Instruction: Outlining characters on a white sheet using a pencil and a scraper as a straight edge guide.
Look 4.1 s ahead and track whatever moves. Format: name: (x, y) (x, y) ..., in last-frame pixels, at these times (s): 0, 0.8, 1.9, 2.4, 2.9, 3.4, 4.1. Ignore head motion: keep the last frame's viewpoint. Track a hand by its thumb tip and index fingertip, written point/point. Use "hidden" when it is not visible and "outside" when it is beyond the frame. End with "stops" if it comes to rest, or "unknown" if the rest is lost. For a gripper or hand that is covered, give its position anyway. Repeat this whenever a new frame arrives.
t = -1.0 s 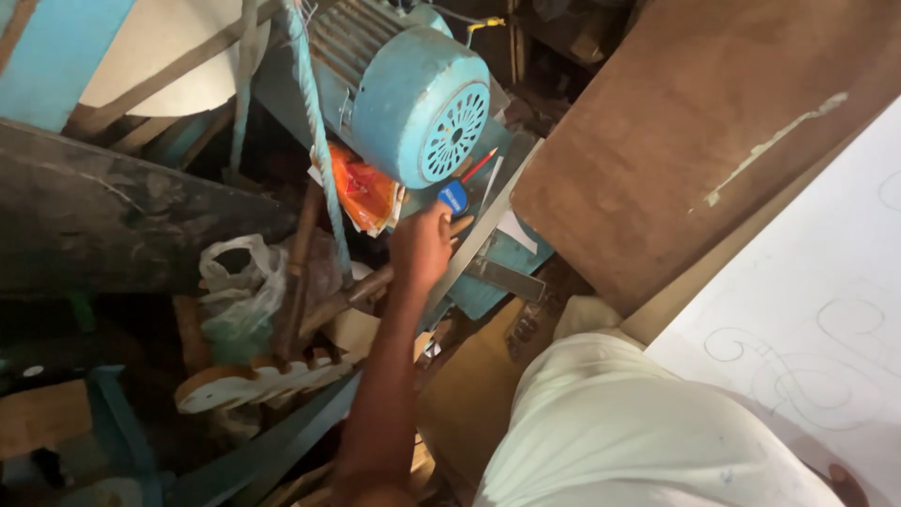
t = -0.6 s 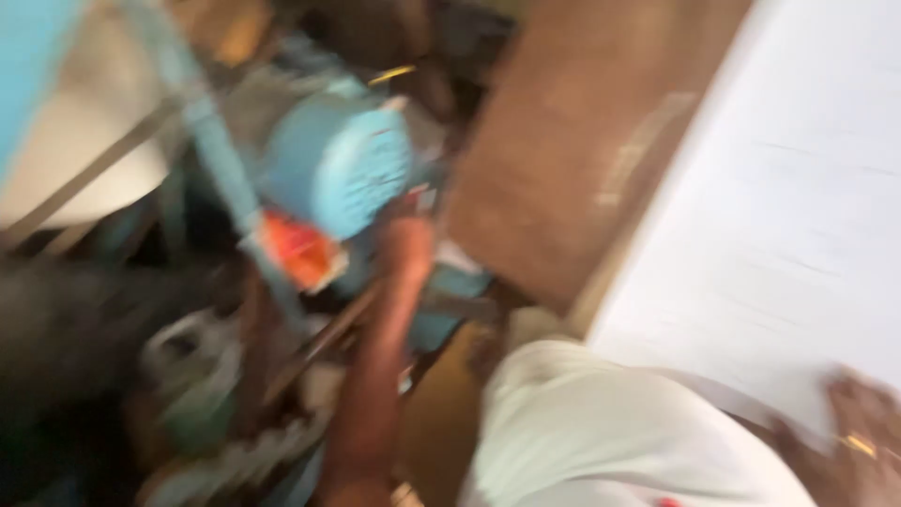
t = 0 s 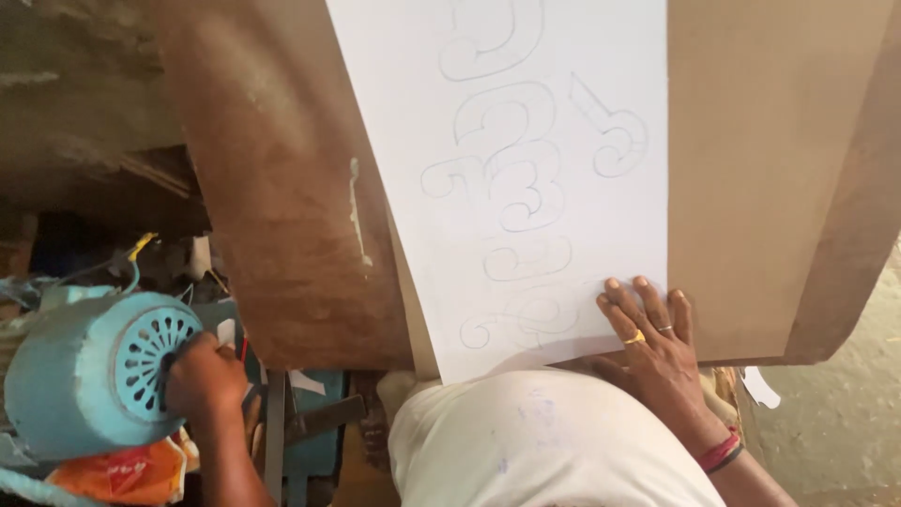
flat metal scraper: hidden (509, 267) (580, 266) (685, 224) (587, 222) (707, 303) (632, 289)
left hand: (229, 346)/(220, 349) (496, 237)/(493, 242) (578, 238)/(572, 246) (565, 223)/(563, 206) (638, 278)/(658, 256) (492, 290)/(485, 248) (415, 217)/(392, 178)
right hand: (592, 358)/(604, 299) (603, 310)/(607, 266) (586, 305)/(581, 265) (656, 259)/(651, 216) (644, 310)/(654, 314) (702, 333)/(710, 290) (629, 313)/(628, 287)

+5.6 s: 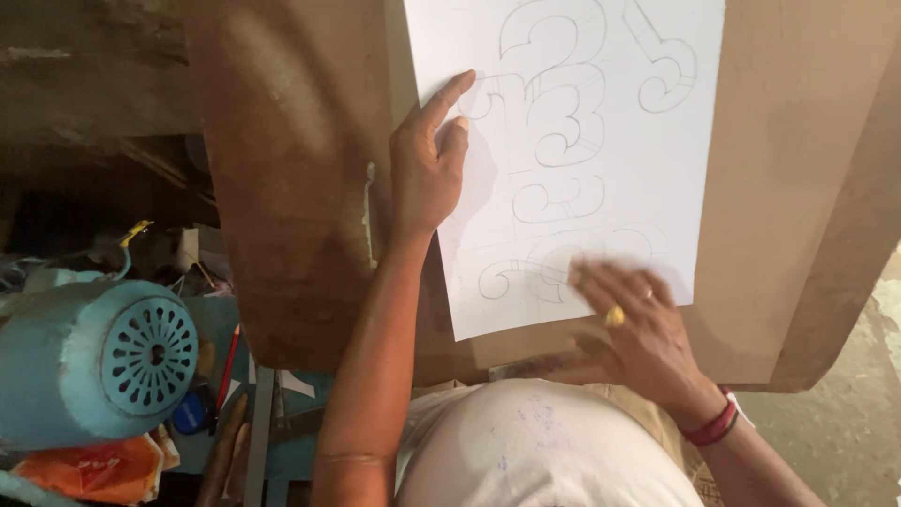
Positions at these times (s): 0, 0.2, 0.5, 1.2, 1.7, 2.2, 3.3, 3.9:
flat metal scraper: (543, 368) (543, 368) (543, 368) (543, 368) (543, 368) (543, 368) (611, 358) (810, 273)
white sheet with outlined characters: (570, 127) (571, 126) (570, 148) (562, 146) (559, 145) (572, 161) (554, 127) (547, 121)
left hand: (458, 122)/(470, 75) (458, 118)/(471, 71) (458, 119)/(467, 73) (457, 126)/(467, 80) (455, 125)/(467, 79) (463, 116)/(471, 71) (454, 126)/(463, 80) (447, 127)/(450, 82)
right hand: (573, 338)/(574, 289) (575, 311)/(587, 236) (671, 415)/(629, 329) (596, 371)/(594, 303) (625, 397)/(621, 338) (600, 398)/(588, 362) (632, 384)/(632, 383) (747, 291)/(764, 273)

